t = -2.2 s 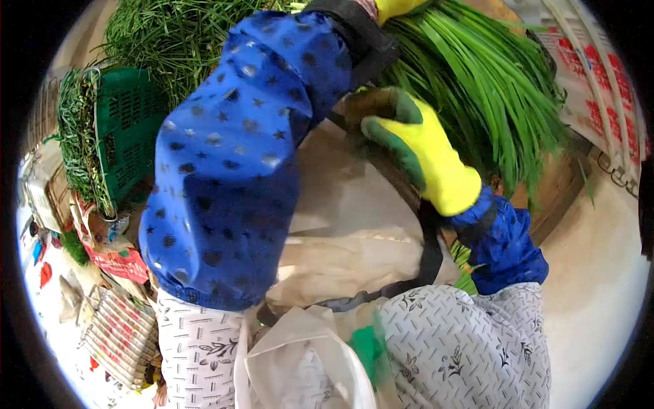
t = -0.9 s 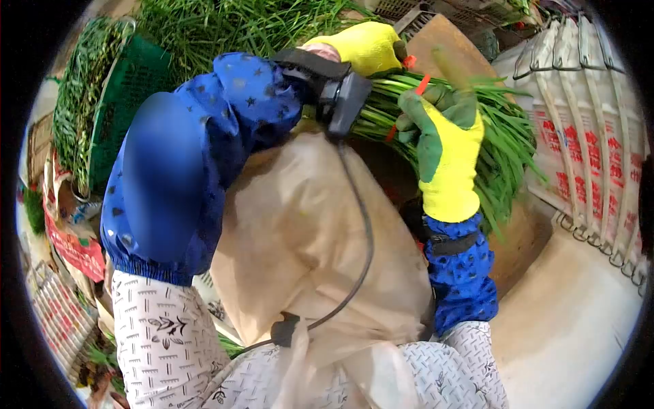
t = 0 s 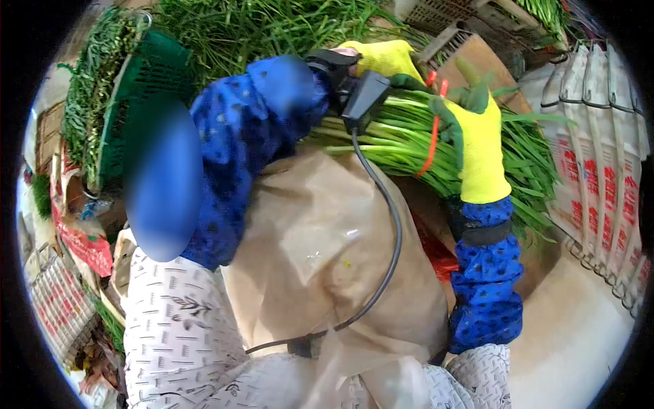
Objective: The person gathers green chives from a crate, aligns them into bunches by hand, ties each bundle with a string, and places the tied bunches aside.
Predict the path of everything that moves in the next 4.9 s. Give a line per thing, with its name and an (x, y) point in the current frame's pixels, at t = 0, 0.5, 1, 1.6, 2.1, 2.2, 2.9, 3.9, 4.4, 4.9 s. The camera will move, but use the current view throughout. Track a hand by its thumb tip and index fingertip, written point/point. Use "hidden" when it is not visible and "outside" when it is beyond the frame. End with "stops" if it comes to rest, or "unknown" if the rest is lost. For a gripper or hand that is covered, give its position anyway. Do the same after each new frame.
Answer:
thick bundle of green chives: (441, 143) (436, 142) (446, 153) (460, 157) (458, 156) (457, 156) (459, 161) (459, 169) (450, 145) (454, 173)
red tying string: (435, 131) (427, 132) (429, 138) (447, 144) (445, 144) (444, 143) (441, 146) (441, 142) (443, 145) (433, 164)
left hand: (408, 86)/(418, 85) (413, 76)/(407, 73) (423, 105)/(424, 95) (454, 118)/(454, 112) (451, 111)/(465, 109) (453, 109)/(468, 105) (452, 113)/(470, 103) (448, 107)/(455, 97) (403, 1)/(421, 13) (413, 115)/(427, 26)
right hand: (434, 102)/(455, 68) (424, 100)/(445, 69) (433, 121)/(454, 86) (444, 134)/(474, 94) (447, 122)/(478, 92) (447, 121)/(476, 92) (446, 120)/(471, 90) (462, 132)/(462, 109) (446, 120)/(451, 119) (453, 136)/(463, 126)

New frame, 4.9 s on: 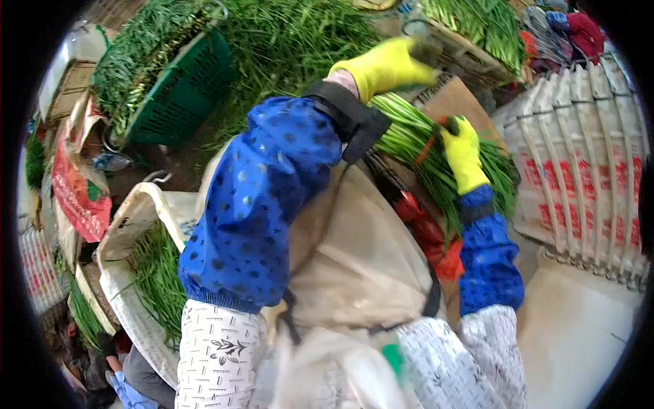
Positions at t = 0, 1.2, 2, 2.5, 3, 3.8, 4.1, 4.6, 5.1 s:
thick bundle of green chives: (441, 153) (455, 157) (491, 119) (518, 131) (478, 160) (470, 151) (477, 157) (485, 170) (474, 167)
red tying string: (427, 148) (418, 153) (445, 146) (463, 142) (459, 164) (455, 140) (474, 154) (478, 176) (458, 180)
left hand: (427, 86)/(431, 56) (413, 158)/(439, 110) (458, 144)/(453, 100) (468, 115)/(464, 62) (421, 165)/(447, 122) (422, 155)/(448, 112) (442, 159)/(459, 125) (450, 178)/(465, 166) (446, 178)/(452, 174)
right hand: (439, 128)/(445, 123) (426, 180)/(421, 177) (482, 138)/(475, 130) (464, 156)/(458, 149) (479, 171)/(469, 165) (485, 144)/(477, 137) (479, 160)/(473, 152) (484, 179)/(474, 173) (468, 196)/(459, 191)

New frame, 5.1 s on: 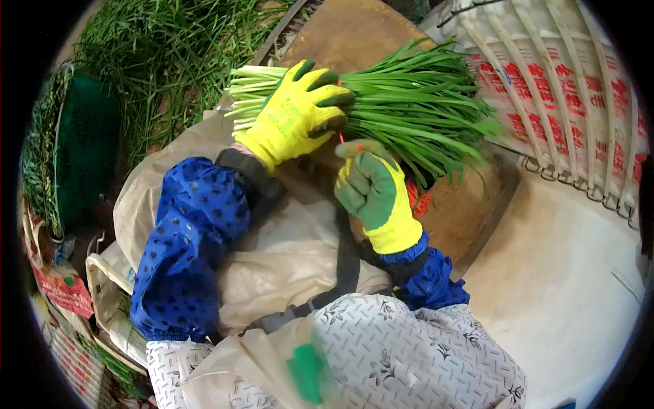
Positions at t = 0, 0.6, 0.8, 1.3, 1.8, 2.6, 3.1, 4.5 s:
thick bundle of green chives: (373, 102) (357, 128) (311, 149) (231, 108) (221, 115) (299, 185) (191, 281) (323, 95)
red tying string: (340, 136) (310, 154) (148, 324) (216, 107) (215, 112) (269, 177) (177, 258) (300, 100)
left hand: (331, 133)/(337, 123) (323, 125)/(350, 73) (276, 131)/(303, 60) (269, 97)/(277, 55) (279, 90)/(286, 41) (138, 65)/(118, 63) (287, 83)/(289, 64) (102, 126)/(101, 101)
right hand: (362, 155)/(344, 152) (330, 161)/(323, 155) (365, 140)/(377, 102) (338, 89)/(339, 22) (337, 91)/(334, 33) (368, 86)/(404, 40) (370, 103)/(381, 75) (354, 74)/(348, 22)

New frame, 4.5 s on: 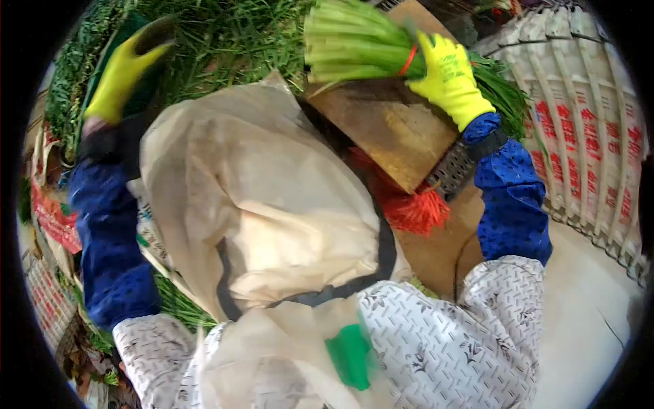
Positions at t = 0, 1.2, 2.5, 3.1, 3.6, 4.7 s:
thick bundle of green chives: (429, 63) (384, 307) (413, 301) (413, 301) (413, 301) hidden
red tying string: (409, 61) (387, 297) (413, 300) (413, 300) (413, 300) hidden
red tying string: hidden hidden hidden hidden (441, 231) (394, 89)
right hand: (413, 76)/(420, 31) (369, 295)/(390, 298) (413, 251)/(419, 247) (439, 212)/(444, 205) (451, 226)/(450, 227) (461, 65)/(456, 40)

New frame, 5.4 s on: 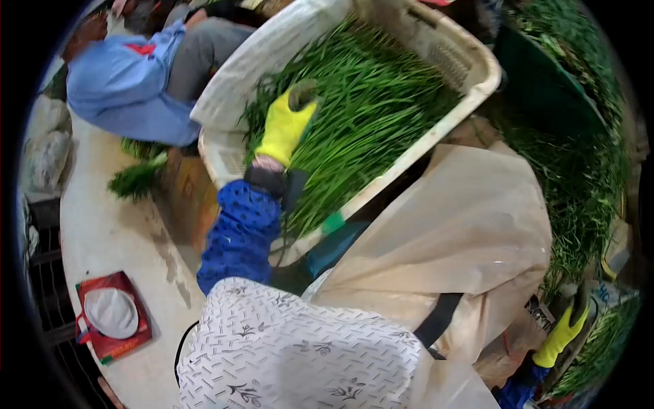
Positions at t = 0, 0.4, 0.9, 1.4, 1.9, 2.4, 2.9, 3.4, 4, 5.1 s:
handful of green chives: (342, 174) (342, 174) (342, 174) (334, 190) (320, 137) (328, 114) (328, 132) (385, 66) (571, 134) (612, 194)
left hand: (316, 105)/(312, 89) (270, 166)/(261, 165) (291, 188)/(292, 175) (257, 174)/(259, 163) (238, 162)/(237, 148) (293, 173)/(278, 144) (297, 146)/(294, 136) (275, 71)/(284, 66) (583, 93)/(590, 104) (627, 196)/(627, 200)
right hand: (573, 303)/(585, 290) (474, 136)/(451, 110) (315, 171)/(287, 146) (324, 208)/(294, 182) (303, 154)/(293, 125) (317, 133)/(309, 102) (320, 144)/(306, 104) (407, 46)/(385, 40) unknown

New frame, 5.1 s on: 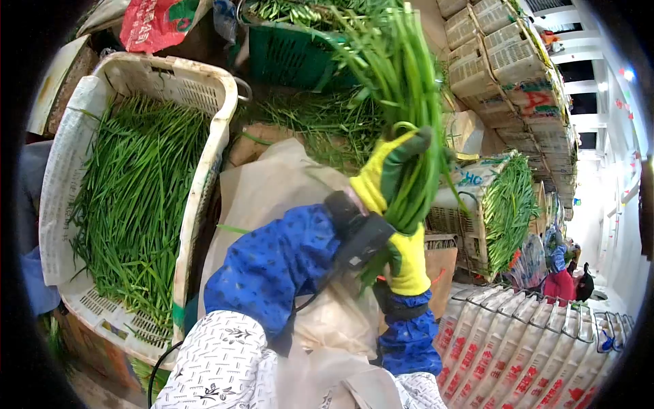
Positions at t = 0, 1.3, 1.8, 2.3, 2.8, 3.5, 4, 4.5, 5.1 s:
handful of green chives: (414, 128) (394, 159) (392, 204) (372, 193) (259, 197) (271, 209) (278, 217) (280, 224) (269, 200)
left hand: (425, 133)/(431, 131) (420, 190)/(412, 206) (401, 203)/(408, 200) (331, 254)/(322, 241) (207, 293)/(205, 252) (222, 287)/(225, 264) (229, 294)/(230, 259) (221, 289)/(225, 266) (222, 290)/(225, 259)
right hand: (384, 227)/(392, 205) (429, 173)/(434, 170) (385, 231)/(405, 213) (415, 193)/(395, 174) (419, 141)/(405, 132) (354, 193)/(348, 164) (393, 149)/(390, 132) (398, 140)/(398, 133) (400, 179)/(402, 171)

